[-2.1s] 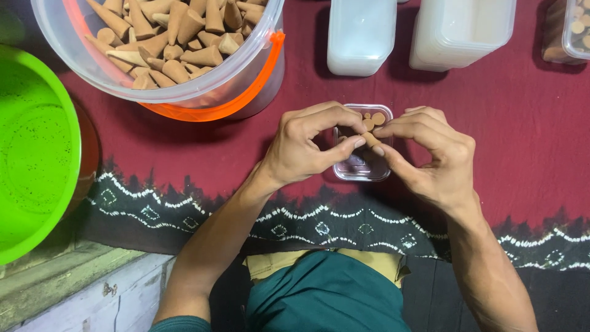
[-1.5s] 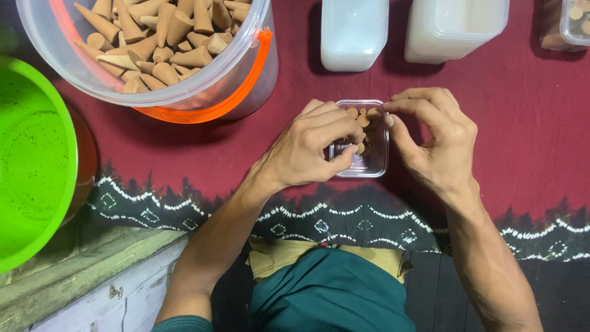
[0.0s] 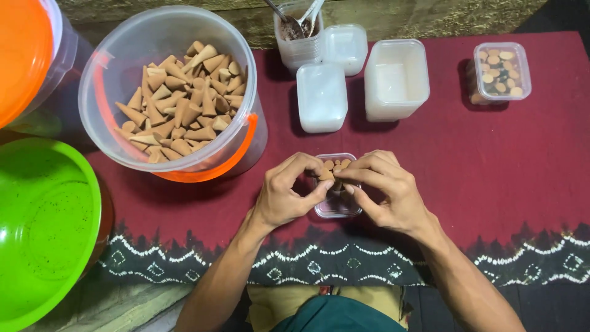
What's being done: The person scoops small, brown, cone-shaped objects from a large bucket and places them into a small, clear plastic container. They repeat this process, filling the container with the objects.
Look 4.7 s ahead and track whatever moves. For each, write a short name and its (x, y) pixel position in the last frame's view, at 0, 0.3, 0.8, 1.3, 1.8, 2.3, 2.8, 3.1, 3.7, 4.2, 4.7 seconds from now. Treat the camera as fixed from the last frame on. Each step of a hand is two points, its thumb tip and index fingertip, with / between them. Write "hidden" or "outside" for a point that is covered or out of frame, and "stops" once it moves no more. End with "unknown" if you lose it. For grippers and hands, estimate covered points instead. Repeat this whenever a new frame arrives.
small brown cone: (325, 174) (331, 186) (335, 192) (341, 194) hidden hidden hidden hidden hidden hidden hidden
left hand: (331, 180)/(323, 174) (338, 192)/(336, 179) (336, 200)/(336, 194) (340, 200)/(339, 195) (338, 201)/(342, 195) (338, 198)/(342, 192) (338, 198)/(340, 192) (339, 198)/(341, 190) (341, 197)/(342, 189) (335, 191)/(332, 188) (207, 195)/(198, 173)
right hand: (346, 185)/(339, 177) (362, 168)/(358, 162) (361, 164)/(356, 160) (354, 167)/(351, 164) (353, 169)/(350, 166) (354, 168)/(350, 165) (354, 167)/(350, 163) (355, 167)/(349, 163) (353, 168)/(350, 162) (353, 170)/(345, 167) (353, 164)/(347, 160)

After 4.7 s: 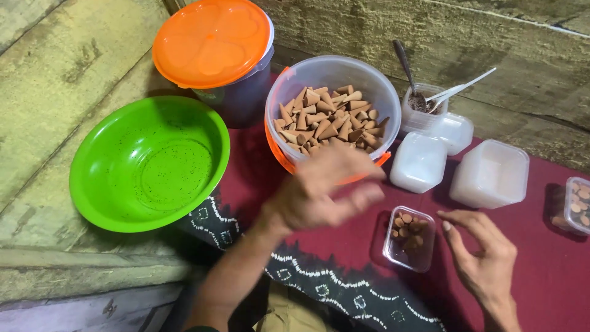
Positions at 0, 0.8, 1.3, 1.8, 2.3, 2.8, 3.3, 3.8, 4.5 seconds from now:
small brown cone: hidden hidden hidden hidden hidden (324, 107) (319, 101) (322, 104) (404, 220)
small brown cone: hidden hidden hidden hidden hidden hidden (331, 118) (331, 117) (440, 169)
left hand: (378, 192)/(379, 176) (317, 131)/(316, 132) (316, 149)/(318, 148) (319, 129)/(315, 135) (320, 115)/(323, 116) (314, 105)/(320, 103) (310, 100)/(315, 90) (314, 100)/(316, 94) (396, 212)/(400, 206)
right hand: (446, 223)/(441, 218) (340, 127)/(336, 123) (338, 137)/(339, 135) (336, 154)/(332, 145) (333, 142)/(340, 144) (326, 149)/(328, 141) (335, 121)/(334, 108) (337, 120)/(333, 109) (444, 169)/(449, 162)

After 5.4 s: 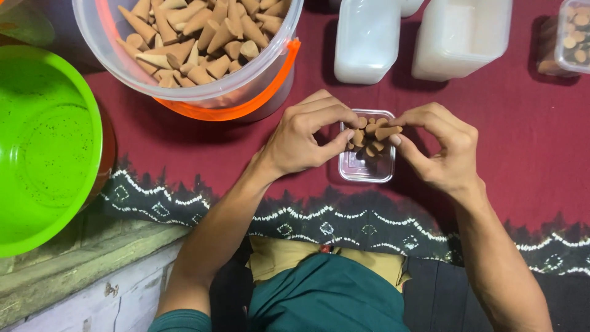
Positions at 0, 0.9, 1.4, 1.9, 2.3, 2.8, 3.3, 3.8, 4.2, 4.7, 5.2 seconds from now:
small brown cone: (387, 133) (390, 136) (379, 146) (366, 158) (361, 156) (360, 157) (359, 158) stops
left hand: (352, 131)/(359, 129) (347, 133)/(337, 136) (355, 132)/(360, 120) (357, 143)/(356, 135) (355, 138)/(354, 133) stops
right hand: (389, 133)/(393, 124) (396, 138)/(401, 130) (383, 147)/(386, 141) (366, 166)/(367, 153) (362, 164)/(362, 150) (364, 163)/(360, 151) (366, 166)/(361, 156) (355, 170)/(366, 154) (361, 164)/(365, 153) stops

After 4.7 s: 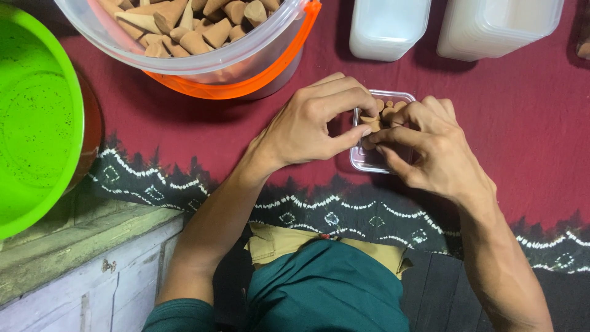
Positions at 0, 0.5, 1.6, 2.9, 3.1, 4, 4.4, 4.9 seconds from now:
small brown cone: (371, 122) (372, 123) (373, 122) (374, 125) (374, 126) (371, 138) stops
left hand: (371, 123)/(371, 119) (370, 125)/(372, 117) (370, 125)/(373, 117) (370, 127)/(373, 123) (371, 131)/(373, 128) (370, 141)/(366, 142) stops
right hand: (378, 152)/(378, 139) (375, 156)/(378, 137) (372, 153)/(382, 134) (373, 153)/(379, 137) (375, 153)/(380, 136) (376, 153)/(386, 139) (380, 151)/(386, 139) (385, 162)/(387, 152)

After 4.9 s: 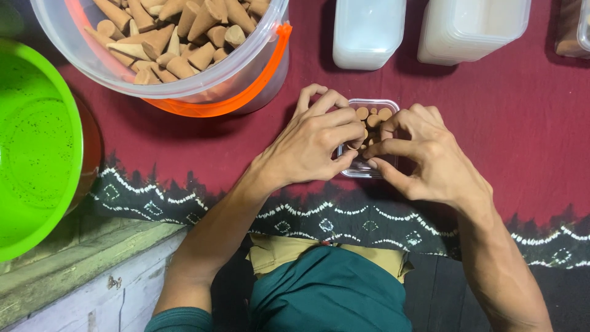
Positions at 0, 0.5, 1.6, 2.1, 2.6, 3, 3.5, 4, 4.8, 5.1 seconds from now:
left hand: (355, 143)/(353, 144) (356, 142)/(356, 139) (362, 144)/(358, 138) (344, 112)/(357, 98) (344, 115)/(353, 107) (346, 111)/(347, 111) (343, 111)/(345, 111) (344, 112)/(345, 112) (230, 151)/(234, 137) (95, 15)/(96, 7)
right hand: (371, 166)/(373, 156) (378, 164)/(381, 146) (381, 155)/(382, 138) (365, 155)/(376, 96) (360, 157)/(368, 84) (352, 164)/(371, 77) (356, 159)/(364, 77) (354, 161)/(360, 81) (394, 112)/(395, 77) (268, 19)/outside

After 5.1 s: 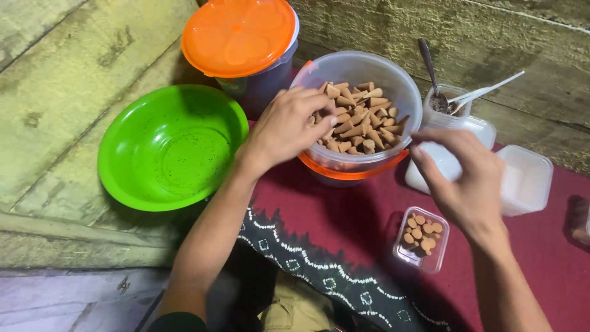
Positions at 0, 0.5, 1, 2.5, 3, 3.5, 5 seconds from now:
small brown cone: hidden hidden hidden (331, 95) (340, 88) (344, 91) (343, 82)
left hand: (333, 119)/(332, 116) (328, 137)/(327, 127) (332, 121)/(332, 118) (319, 83)/(321, 97) (346, 99)/(336, 89) (346, 94)/(343, 84) (341, 85)/(344, 83)
right hand: (414, 149)/(414, 138) (364, 126)/(365, 120) (367, 126)/(367, 111) (367, 119)/(362, 112) (376, 101)/(365, 91) (365, 104)/(369, 105) (384, 102)/(363, 103)

